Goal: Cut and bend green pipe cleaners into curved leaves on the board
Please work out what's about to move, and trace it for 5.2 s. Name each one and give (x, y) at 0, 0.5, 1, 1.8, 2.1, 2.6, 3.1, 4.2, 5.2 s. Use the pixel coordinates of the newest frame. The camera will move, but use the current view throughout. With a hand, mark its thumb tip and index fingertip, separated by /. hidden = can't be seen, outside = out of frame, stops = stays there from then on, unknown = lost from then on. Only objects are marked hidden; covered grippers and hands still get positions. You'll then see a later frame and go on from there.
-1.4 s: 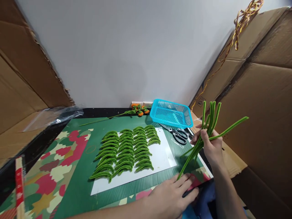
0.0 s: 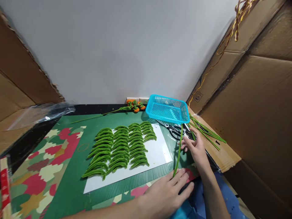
pair of green pipe cleaners: (179, 150) (192, 146) (201, 143) (190, 147) (188, 139) (185, 164) (186, 158) (181, 163) (185, 162)
left hand: (184, 200)/(194, 183) (187, 200)/(189, 189) (178, 191)/(191, 183) (181, 171)/(181, 168) (183, 168)/(181, 167) (181, 170)/(183, 185) (182, 168)/(190, 182) (179, 165)/(185, 181) (187, 174)/(192, 187)
right hand: (184, 136)/(187, 130) (192, 138)/(198, 132) (200, 138)/(200, 136) (189, 141)/(191, 139) (184, 143)/(184, 138) (189, 144)/(184, 145) (187, 144)/(185, 144) (189, 145)/(182, 142) (185, 148)/(182, 145)

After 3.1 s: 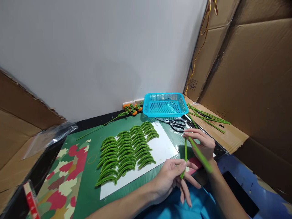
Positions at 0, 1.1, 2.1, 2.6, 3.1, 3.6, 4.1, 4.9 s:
pair of green pipe cleaners: (188, 149) (184, 155) (188, 153) (187, 146) (189, 156) (189, 159) (186, 156) (184, 153)
left hand: (185, 159)/(196, 171) (182, 158)/(190, 171) (190, 164)/(198, 175) (185, 158)/(197, 174) (190, 164)/(201, 177) (190, 162)/(192, 176) (193, 164)/(195, 175) (185, 158)/(188, 168)
right hand: (188, 135)/(184, 136) (189, 136)/(181, 135) (186, 139)/(182, 138) (186, 135)/(182, 132) (189, 137)/(180, 129) (186, 138)/(180, 135) stops

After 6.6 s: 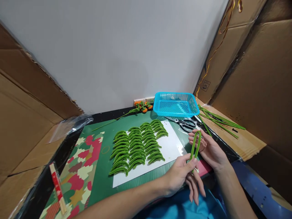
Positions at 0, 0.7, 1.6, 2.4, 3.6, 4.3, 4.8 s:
pair of green pipe cleaners: (195, 150) (194, 152) (194, 155) (193, 154) (196, 151) (202, 143) (201, 143)
left hand: (195, 157)/(198, 166) (191, 153)/(198, 166) (193, 156)/(197, 166) (190, 153)/(194, 165) (192, 155)/(196, 168) (189, 153)/(193, 164) (186, 150)/(195, 162)
right hand: (200, 129)/(193, 131) (197, 132)/(191, 131) (195, 134)/(192, 132) (196, 135)/(194, 133) (201, 133)/(195, 135) (206, 132)/(202, 134) (204, 134)/(202, 136)

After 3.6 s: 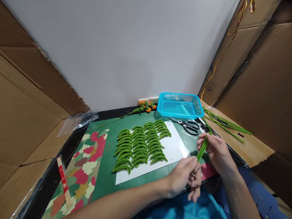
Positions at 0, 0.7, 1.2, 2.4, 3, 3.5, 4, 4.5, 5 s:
pair of green pipe cleaners: (200, 153) (206, 146) (205, 146) (201, 147) (194, 150) (196, 157) (198, 160) (198, 160) (192, 171)
left hand: (196, 157)/(199, 170) (193, 155)/(197, 166) (190, 151)/(198, 164) (198, 156)/(205, 171) (194, 154)/(204, 169) (200, 159)/(202, 174) (202, 163)/(202, 182) (201, 161)/(203, 179) (193, 154)/(199, 165)
right hand: (206, 135)/(200, 137) (211, 135)/(207, 137) (209, 137)/(206, 138) (200, 139)/(198, 134) (191, 143)/(188, 136) (198, 136)/(192, 137) (201, 137)/(197, 140) (201, 135)/(198, 136) (193, 143)/(189, 145)

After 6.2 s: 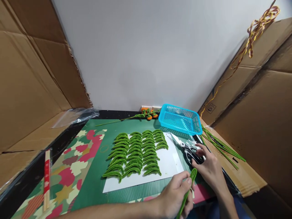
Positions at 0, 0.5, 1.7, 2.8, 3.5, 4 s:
pair of green pipe cleaners: (187, 192) (187, 193) (186, 194) (193, 171) (173, 147) (177, 152)
black-handled scissors: (188, 149) (195, 148) (202, 147) (222, 161) (202, 182) (201, 184)
left hand: (195, 175)/(193, 187) (195, 174)/(193, 187) (196, 173)/(194, 182) (202, 165)/(191, 178) (187, 142)/(174, 153) (187, 147)/(172, 158)
right hand: (193, 157)/(194, 145) (201, 154)/(204, 145) (199, 154)/(201, 142) (237, 167)/(215, 146) (228, 203)/(187, 157) outside/(188, 161)

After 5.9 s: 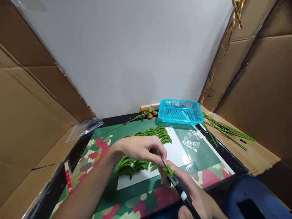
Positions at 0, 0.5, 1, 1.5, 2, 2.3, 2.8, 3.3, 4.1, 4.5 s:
pair of green pipe cleaners: (166, 168) (161, 168) (159, 168) (158, 171) (157, 169) (158, 170) (162, 167) (162, 169) (163, 165) (162, 166)
left hand: (169, 167)/(165, 175) (162, 168)/(160, 172) (158, 168)/(159, 172) (158, 170)/(159, 174) (157, 169)/(159, 173) (158, 169)/(161, 173) (160, 171)/(163, 171) (160, 173)/(164, 173) (161, 167)/(163, 169) (162, 166)/(163, 169)

